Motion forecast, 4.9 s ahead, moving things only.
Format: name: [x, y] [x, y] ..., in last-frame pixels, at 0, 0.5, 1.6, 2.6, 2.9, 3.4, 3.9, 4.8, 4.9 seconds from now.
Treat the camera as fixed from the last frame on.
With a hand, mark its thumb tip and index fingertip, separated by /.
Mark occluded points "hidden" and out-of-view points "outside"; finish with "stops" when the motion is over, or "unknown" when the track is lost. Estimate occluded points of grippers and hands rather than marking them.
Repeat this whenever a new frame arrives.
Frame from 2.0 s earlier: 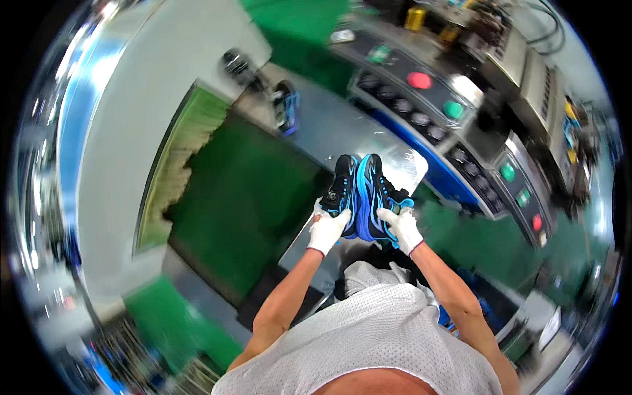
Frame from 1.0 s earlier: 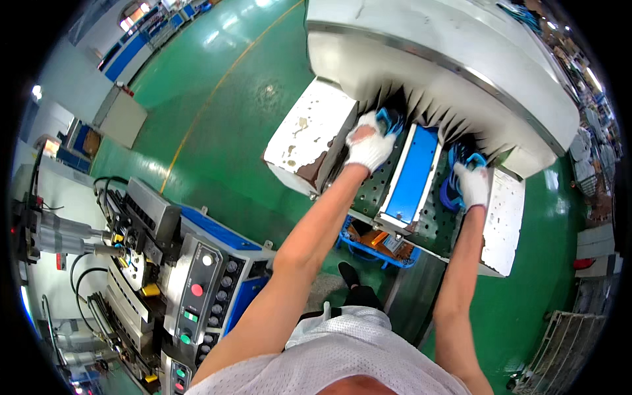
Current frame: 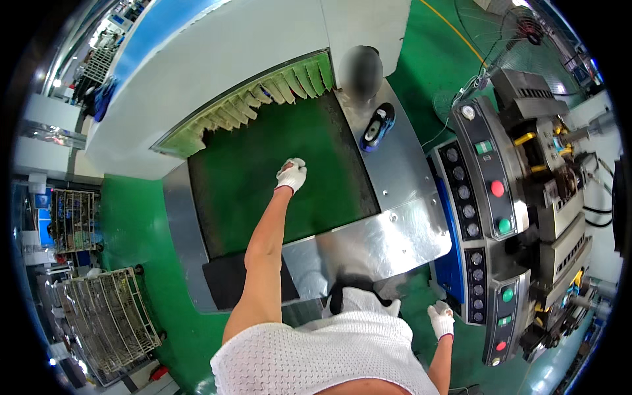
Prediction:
black and blue sneaker: hidden [265, 95] [399, 238] [512, 284] [547, 236] [540, 171] [539, 156] [548, 143] [548, 143]
black and blue sneaker: [557, 341] [557, 341] [557, 341] [545, 149] [558, 148] [374, 206] [326, 238] [325, 245] [325, 245]
left hand: [304, 167]/[302, 164] [266, 82]/[262, 79] [388, 245]/[394, 218] [545, 144]/[541, 118] [539, 145]/[534, 113] [363, 224]/[346, 206] [328, 255]/[311, 250] [291, 141]/[290, 129] [283, 132]/[283, 121]
right hand: [431, 309]/[438, 303] [435, 331]/[443, 326] [419, 246]/[405, 237] [503, 316]/[508, 306] [544, 257]/[541, 253] [538, 147]/[539, 149] [536, 132]/[539, 137] [399, 237]/[411, 209] [380, 233]/[392, 206]

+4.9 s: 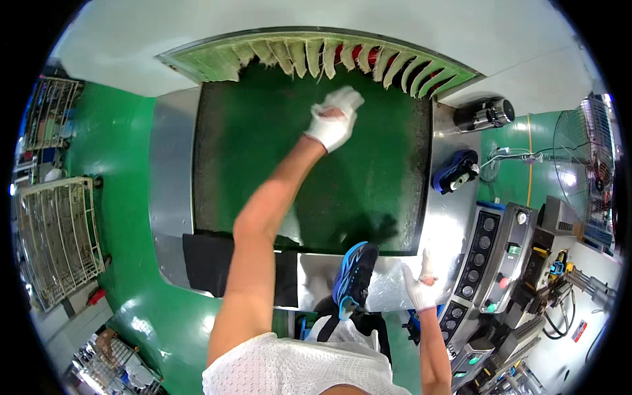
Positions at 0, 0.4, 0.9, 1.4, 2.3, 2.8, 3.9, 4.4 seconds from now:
black and blue sneaker: [520, 378] [520, 378] [520, 378] [520, 378] [520, 378] [503, 355] [402, 286] [395, 288]
black and blue sneaker: hidden hidden hidden [341, 249] outside outside [504, 358] [512, 392]
left hand: [355, 114]/[361, 100] [238, 48]/[225, 42] [242, 64]/[231, 50] [317, 198]/[309, 185] outside [496, 357]/[507, 341] [388, 294]/[374, 276] [385, 297]/[371, 272]
right hand: [405, 272]/[427, 250] [328, 195]/[331, 171] [325, 193]/[327, 170] [408, 271]/[412, 257] [472, 384]/[480, 384] outside [499, 340]/[497, 345] [453, 334]/[473, 325]

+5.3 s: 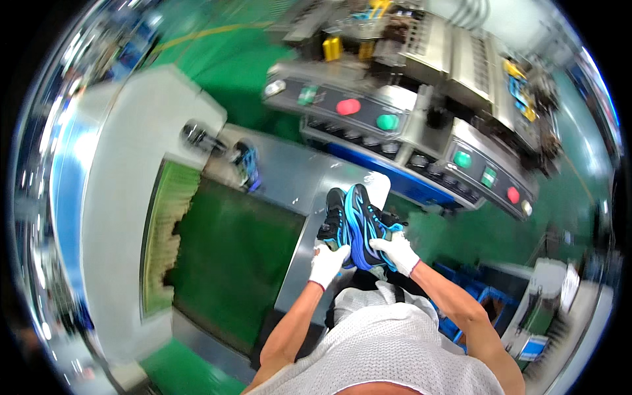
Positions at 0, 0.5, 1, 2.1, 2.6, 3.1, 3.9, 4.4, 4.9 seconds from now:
black and blue sneaker: [335, 222] [511, 293] [558, 315] hidden hidden hidden hidden hidden hidden
black and blue sneaker: [368, 225] [525, 332] [526, 364] hidden hidden hidden hidden hidden hidden
black thermos bottle: [205, 139] [205, 139] [205, 139] [205, 139] [205, 139] [199, 139] [303, 219] [318, 220] [306, 250]
round black and steel thermos lid: [193, 133] [193, 133] [193, 133] [193, 133] [193, 133] [188, 128] [239, 236] [274, 239] [266, 283]
left hand: [350, 248]/[331, 244] [489, 308]/[479, 274] [549, 321]/[554, 309] [287, 245]/[282, 240] [258, 242]/[255, 237] [273, 275]/[272, 272] [276, 248]/[248, 207] [325, 216]/[279, 199] [295, 270]/[273, 249]
right hand: [372, 243]/[385, 234] [504, 335]/[505, 329] [525, 358]/[520, 366] [361, 221]/[359, 202] [233, 148]/[230, 134] [199, 145]/[203, 120] [328, 258]/[306, 237] [336, 244]/[295, 202] [321, 273]/[282, 246]

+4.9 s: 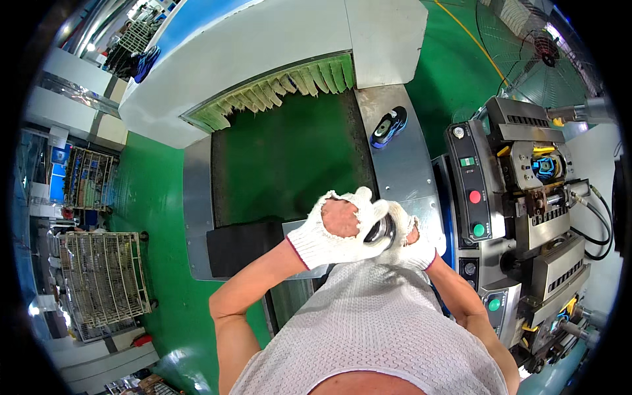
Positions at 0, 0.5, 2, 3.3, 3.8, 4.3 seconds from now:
black thermos bottle: [385, 233] [402, 225] [464, 142] [483, 143] [472, 142] [464, 132]
round black and steel thermos lid: [375, 229] [273, 213] [314, 242] [318, 240] [316, 238] [314, 237]
left hand: [378, 238]/[383, 211] [267, 204]/[273, 193] [308, 229]/[317, 220] stops
right hand: [371, 255]/[376, 211] [398, 230]/[398, 180] outside outside unknown

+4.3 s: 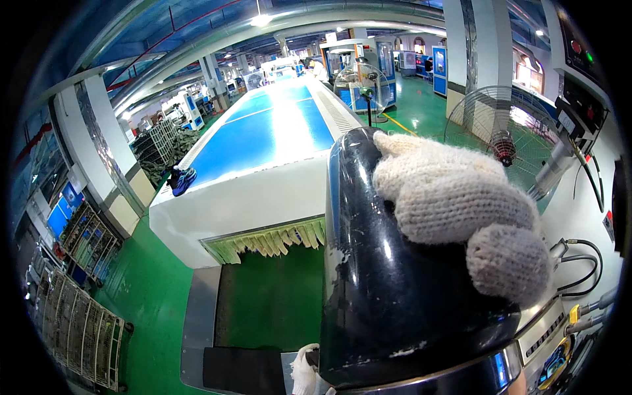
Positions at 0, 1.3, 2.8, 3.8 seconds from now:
black thermos bottle: [417, 267] [372, 318] [385, 235] [369, 230]
round black and steel thermos lid: [313, 358] [315, 305] [392, 227] [369, 217]
left hand: [308, 352]/[316, 347] [320, 304]/[321, 286] [346, 313]/[336, 287] [341, 345]/[333, 330]
right hand: [322, 99]/[339, 76] [364, 348]/[369, 300] [375, 245]/[392, 229] [404, 314]/[414, 297]

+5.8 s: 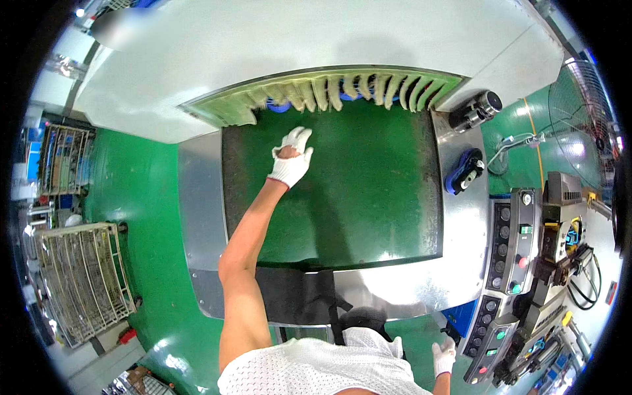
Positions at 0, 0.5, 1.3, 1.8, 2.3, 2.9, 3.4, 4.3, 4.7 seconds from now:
black and blue sneaker: [538, 348] [538, 348] [538, 348] [538, 348] [538, 341] [472, 315] [459, 269] [462, 281] [462, 281]
black and blue sneaker: [278, 105] [354, 173] [463, 295] [471, 379] [464, 386] [536, 338] [549, 348] hidden hidden
black and blue sneaker: [355, 95] [355, 95] [355, 95] [355, 95] [355, 95] [355, 95] [355, 95] [375, 99] [390, 220]
left hand: [308, 148]/[310, 132] [259, 98]/[252, 101] [475, 342]/[481, 339] [533, 360]/[543, 346] [540, 343]/[540, 337] [463, 334]/[466, 299] [449, 287]/[446, 267] [361, 104]/[363, 93] [382, 230]/[381, 207]
right hand: [434, 347]/[448, 339] [421, 371]/[428, 369] [457, 338]/[476, 325] outside/[468, 394] outside [533, 328]/[530, 332] [536, 335]/[544, 338] [435, 373]/[446, 372] [444, 337]/[454, 331]

